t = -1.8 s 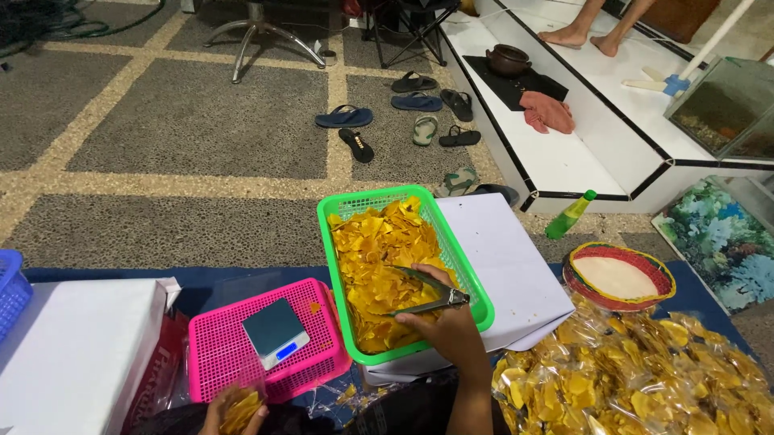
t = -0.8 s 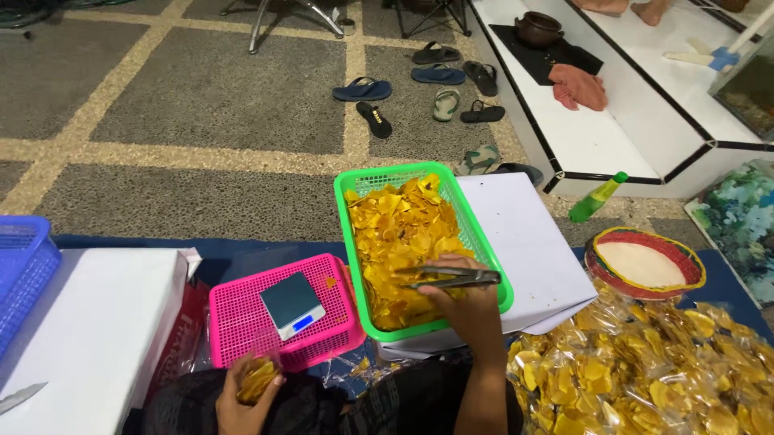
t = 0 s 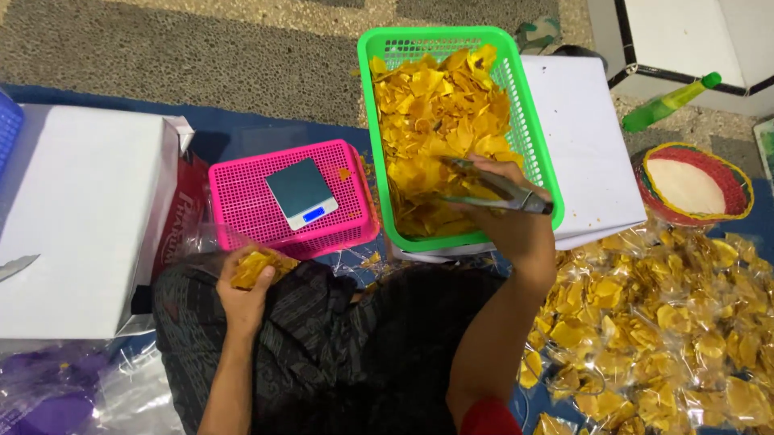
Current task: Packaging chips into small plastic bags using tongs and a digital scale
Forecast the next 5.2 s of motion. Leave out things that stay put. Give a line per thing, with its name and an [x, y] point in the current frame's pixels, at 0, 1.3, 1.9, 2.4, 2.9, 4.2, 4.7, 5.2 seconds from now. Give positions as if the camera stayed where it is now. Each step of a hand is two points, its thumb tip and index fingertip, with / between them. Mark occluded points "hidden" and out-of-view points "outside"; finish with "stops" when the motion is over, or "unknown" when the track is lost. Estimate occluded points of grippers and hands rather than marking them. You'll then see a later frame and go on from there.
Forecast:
metal tongs: [498, 192] [588, 166] [666, 182] [648, 191] [617, 203] [588, 276] [579, 250] [545, 207]
small clear bag of chips: [258, 265] [336, 215] [451, 185] [454, 190] [457, 201] [448, 204] [264, 214] [250, 240]
left hand: [279, 265]/[253, 245] [371, 248]/[351, 189] [462, 217]/[454, 163] [463, 225]/[459, 167] [465, 230]/[466, 179] [463, 224]/[467, 174] [288, 219]/[265, 210] [274, 250]/[263, 233]
right hand: [444, 204]/[469, 170] [593, 165]/[585, 156] [639, 184]/[640, 162] [608, 193]/[619, 168] [553, 206]/[572, 181] [518, 259]/[549, 234] [519, 248]/[579, 198] [475, 215]/[517, 165]

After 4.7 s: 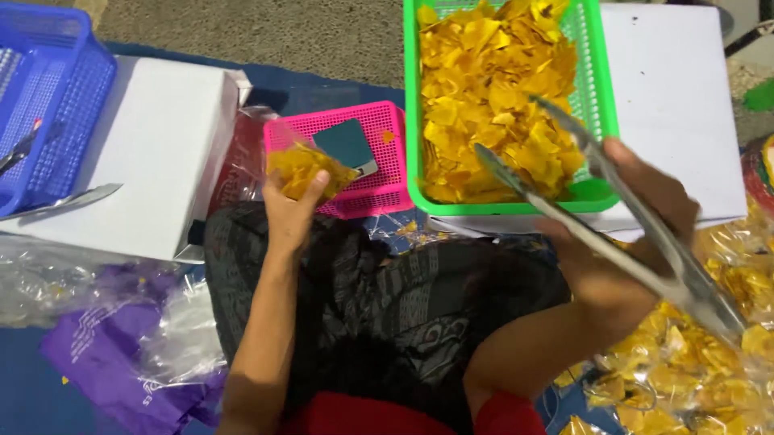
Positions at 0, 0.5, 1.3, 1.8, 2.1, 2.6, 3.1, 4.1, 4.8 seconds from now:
metal tongs: [617, 224] [587, 174] [527, 147] [527, 149] [527, 147] [548, 155] [565, 155] [594, 148] [599, 153]
small clear bag of chips: [302, 167] [292, 193] [330, 182] [333, 184] [332, 185] [315, 180] [316, 178] [323, 192] [326, 193]
left hand: [322, 173]/[304, 164] [313, 205]/[305, 188] [347, 200]/[339, 179] [350, 202]/[341, 175] [350, 202]/[339, 170] [336, 188]/[321, 168] [339, 190]/[315, 155] [335, 201]/[323, 175] [339, 201]/[325, 182]
right hand: [544, 216]/[625, 160] [506, 180]/[559, 123] [480, 154]/[523, 116] [479, 156]/[519, 116] [479, 158]/[518, 118] [485, 155]/[517, 134] [506, 150]/[540, 134] [551, 137]/[571, 125] [558, 140]/[566, 136]

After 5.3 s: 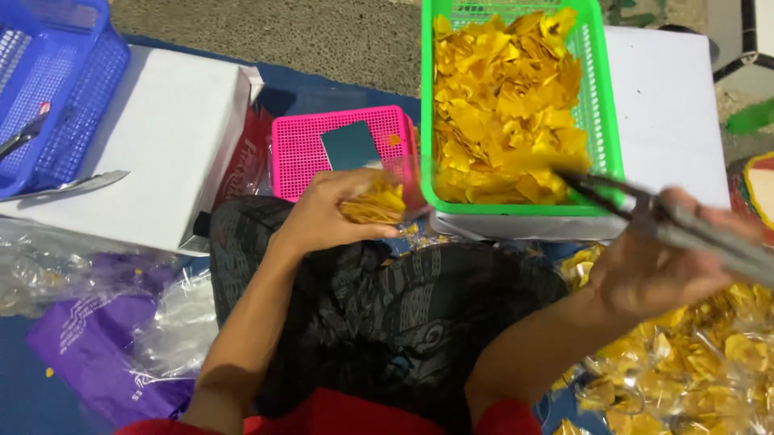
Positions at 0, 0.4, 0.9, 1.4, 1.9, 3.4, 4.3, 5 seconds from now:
metal tongs: [671, 220] [584, 256] [559, 239] [572, 253] [547, 253] [530, 242] [510, 221] [513, 231]
small clear bag of chips: [380, 201] [391, 217] [393, 228] [393, 226] [388, 225] [394, 221] [390, 226] [391, 236]
left hand: [394, 236]/[397, 184] [403, 251]/[408, 192] [408, 255]/[405, 203] [405, 258]/[408, 204] [407, 257]/[408, 203] [412, 251]/[405, 194] [411, 252]/[405, 193] [409, 261]/[408, 213]
right hand: [707, 255]/[725, 231] [518, 261]/[532, 224] [479, 240]/[486, 213] [486, 254]/[497, 218] [471, 260]/[477, 223] [462, 256]/[473, 212] [451, 235]/[450, 206] [449, 243]/[448, 220]

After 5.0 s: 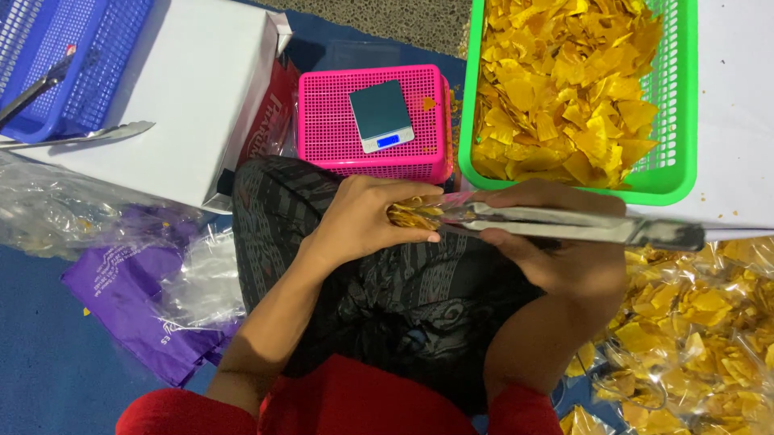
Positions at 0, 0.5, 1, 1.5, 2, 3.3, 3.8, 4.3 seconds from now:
metal tongs: [562, 222] [590, 230] [619, 138] [618, 137] [639, 165] [593, 180] [557, 146] [566, 143]
small clear bag of chips: [420, 214] [404, 201] [339, 119] [374, 103] [378, 102] [378, 102] [378, 102] [361, 100]
left hand: [437, 242]/[441, 191] [421, 230]/[420, 177] [340, 112]/[337, 97] [375, 88]/[373, 94] [341, 86]/[331, 77] [323, 92]/[324, 97] [339, 85]/[336, 83] [344, 92]/[344, 90]
right hand: [486, 228]/[488, 204] [506, 244]/[518, 195] [557, 131]/[643, 82] [563, 111]/[612, 94] [611, 161]/[677, 155] [570, 173]/[614, 166] [539, 191]/[627, 152] [408, 210]/[429, 197]

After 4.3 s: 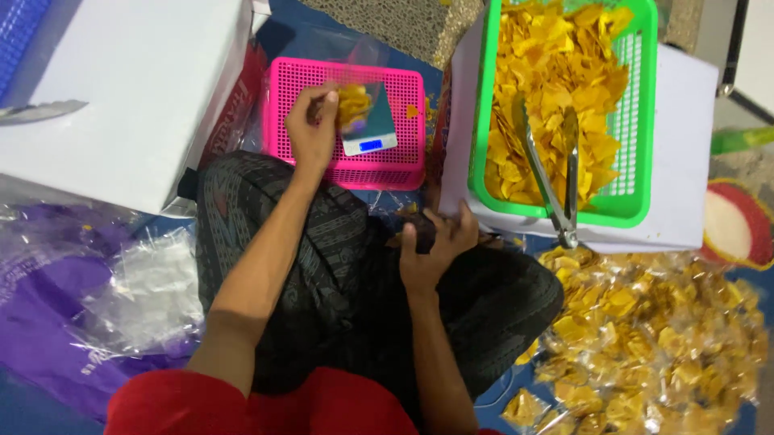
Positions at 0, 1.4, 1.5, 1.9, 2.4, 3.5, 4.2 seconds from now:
small clear bag of chips: [352, 103] [385, 232] [385, 233] [384, 231] [380, 232] [379, 232] [385, 229]
left hand: [336, 93]/[335, 90] [393, 214]/[405, 205] [392, 210]/[404, 201] [386, 210]/[396, 197] [376, 203]/[384, 191] [375, 202]/[379, 201] [364, 210]/[382, 189]
right hand: [406, 225]/[424, 211] [415, 219]/[411, 217] [414, 219]/[412, 217] [414, 216]/[414, 206] [414, 217]/[412, 206] [415, 220]/[408, 227] [395, 226]/[409, 219]

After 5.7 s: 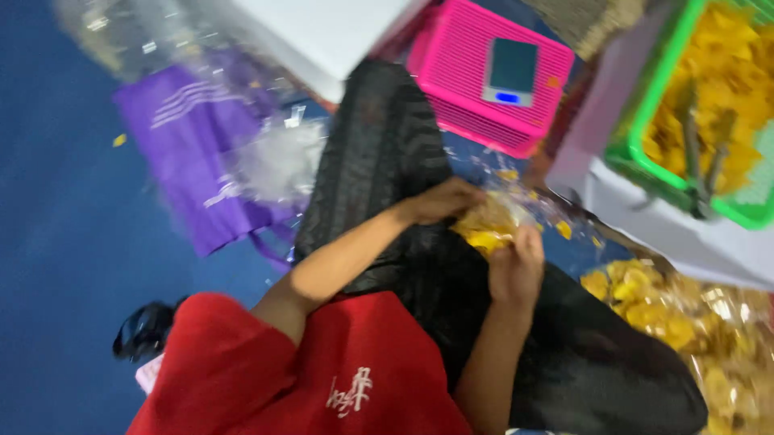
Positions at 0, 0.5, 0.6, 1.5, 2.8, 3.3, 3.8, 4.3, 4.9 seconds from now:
small clear bag of chips: [490, 222] [470, 200] [474, 204] hidden hidden hidden hidden hidden hidden
empty clear plastic bag: hidden hidden hidden hidden [270, 151] [229, 108] [331, 117] [391, 150] [468, 150]
left hand: [483, 198]/[482, 210] [473, 154]/[488, 172] [483, 191]/[486, 182] [481, 183]/[493, 172] [255, 153]/[235, 161] [217, 141]/[210, 126] [335, 132]/[335, 155] [348, 165]/[347, 156] [340, 145]/[315, 108]
right hand: [520, 230]/[517, 229] [488, 196]/[486, 194] [489, 198]/[491, 193] [485, 204]/[468, 209] [471, 212]/[472, 207] [473, 216]/[474, 210] [435, 177]/[445, 154] [428, 162]/[422, 162] [498, 177]/[492, 178]

